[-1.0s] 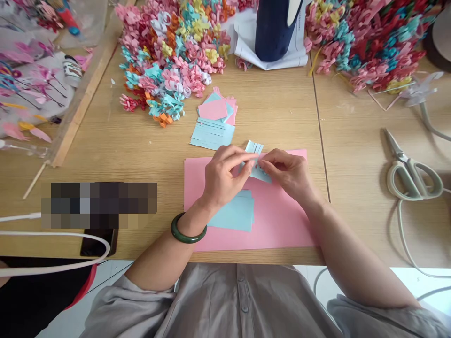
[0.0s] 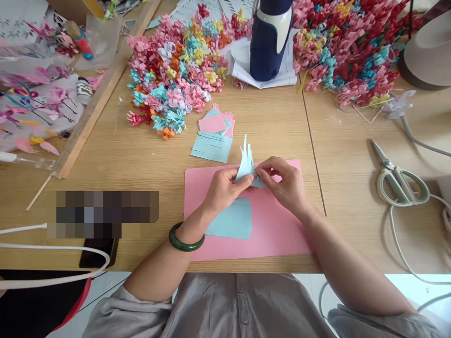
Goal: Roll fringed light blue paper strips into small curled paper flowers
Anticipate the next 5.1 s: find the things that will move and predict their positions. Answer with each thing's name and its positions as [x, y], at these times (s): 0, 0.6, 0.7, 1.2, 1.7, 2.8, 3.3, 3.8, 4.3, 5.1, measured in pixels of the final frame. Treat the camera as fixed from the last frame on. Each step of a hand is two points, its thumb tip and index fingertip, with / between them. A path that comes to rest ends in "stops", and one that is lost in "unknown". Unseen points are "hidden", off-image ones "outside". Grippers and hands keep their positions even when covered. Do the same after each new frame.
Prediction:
fringed light blue paper strip: [248, 169] [248, 169] [249, 169] [247, 168] [244, 166] [245, 165] [243, 164] [247, 165] [253, 168] [256, 184]
left hand: [258, 176]/[254, 181] [258, 176]/[249, 188] [259, 177]/[254, 187] [260, 176]/[256, 179] [256, 171]/[257, 175] [255, 169]/[256, 172] [254, 171]/[255, 170] [255, 169]/[256, 169] [265, 179]/[264, 180] [247, 170]/[251, 172]
right hand: [259, 170]/[259, 176] [259, 171]/[256, 175] [260, 170]/[259, 175] [260, 171]/[258, 177] [258, 173]/[253, 176] [259, 172]/[254, 175] [258, 173]/[251, 174] [266, 163]/[260, 165] [260, 166]/[259, 173] [264, 175]/[260, 177]

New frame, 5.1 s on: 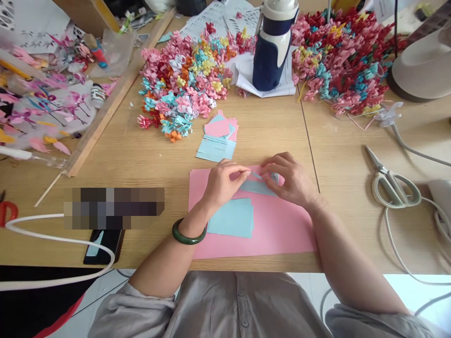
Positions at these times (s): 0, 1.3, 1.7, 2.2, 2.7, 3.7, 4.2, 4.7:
left hand: [250, 171]/[253, 174] [252, 167]/[259, 170] [255, 169]/[261, 170] [256, 171]/[258, 171] [254, 171]/[256, 170] [256, 171]/[262, 169] [256, 172]/[256, 174] [258, 173]/[260, 171]
right hand: [266, 176]/[262, 178] [261, 171]/[259, 172] [255, 171]/[260, 175] [255, 172]/[258, 177] [259, 172]/[260, 176] [261, 173]/[261, 177] [258, 175]/[258, 178] [258, 175]/[257, 177]

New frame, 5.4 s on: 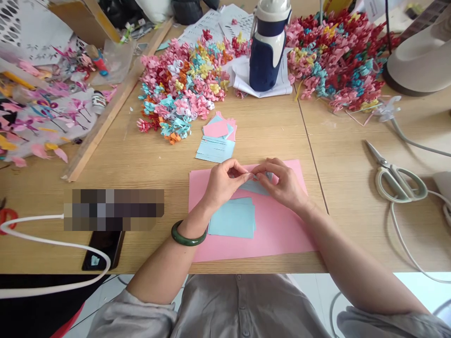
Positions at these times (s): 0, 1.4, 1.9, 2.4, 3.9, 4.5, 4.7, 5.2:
left hand: [254, 174]/[246, 176] [255, 172]/[254, 173] [256, 177]/[250, 176] [258, 173]/[258, 167] [255, 174]/[251, 175] [251, 168]/[255, 164] [254, 170]/[255, 174] [256, 172]/[259, 173]

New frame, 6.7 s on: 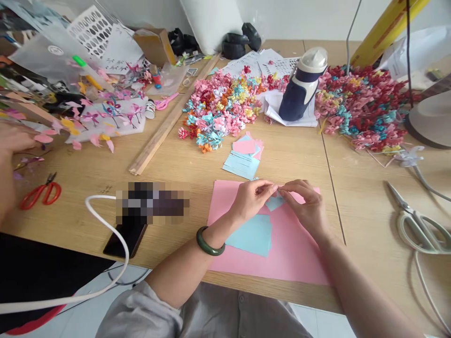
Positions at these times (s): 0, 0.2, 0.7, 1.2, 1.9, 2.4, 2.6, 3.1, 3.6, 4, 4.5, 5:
fringed light blue paper strip: [274, 200] [275, 201] [274, 202] [275, 202] [278, 197] [277, 193] [275, 188] [273, 190] [273, 188] [273, 186] [274, 186] [280, 190]
left hand: [279, 186]/[281, 191] [280, 186]/[276, 198] [280, 189]/[276, 196] [279, 191]/[279, 191] [277, 190]/[281, 186] [285, 189]/[280, 203] [285, 194]/[283, 194] [281, 188]/[282, 192] [282, 191]/[280, 189] [280, 191]/[279, 192] [283, 190]/[279, 193] [291, 199]/[286, 201]

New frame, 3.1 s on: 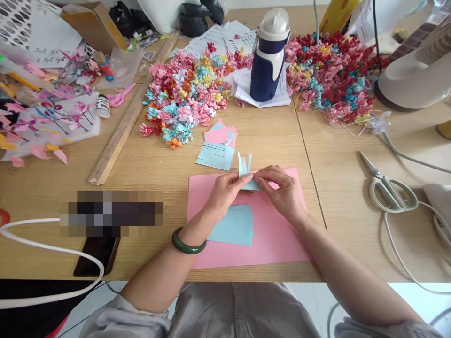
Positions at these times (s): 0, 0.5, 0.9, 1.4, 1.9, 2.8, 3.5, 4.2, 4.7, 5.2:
fringed light blue paper strip: [247, 177] [248, 175] [247, 173] [248, 172] [254, 175] [259, 190] stops
left hand: [254, 173]/[257, 177] [255, 176]/[256, 175] [254, 177]/[255, 178] [257, 176]/[255, 179] [264, 183]/[263, 186] [247, 179]/[253, 177] [248, 175]/[249, 181] [250, 176]/[250, 180] [251, 176]/[253, 185] [253, 178]/[255, 182]
right hand: [255, 178]/[251, 180] [258, 175]/[255, 177] [257, 179]/[252, 180] [260, 172]/[257, 171] [261, 172]/[258, 179] [264, 183]/[262, 188] [252, 183]/[253, 185] [258, 182]/[258, 187] [256, 179]/[257, 183] [256, 179]/[258, 182]

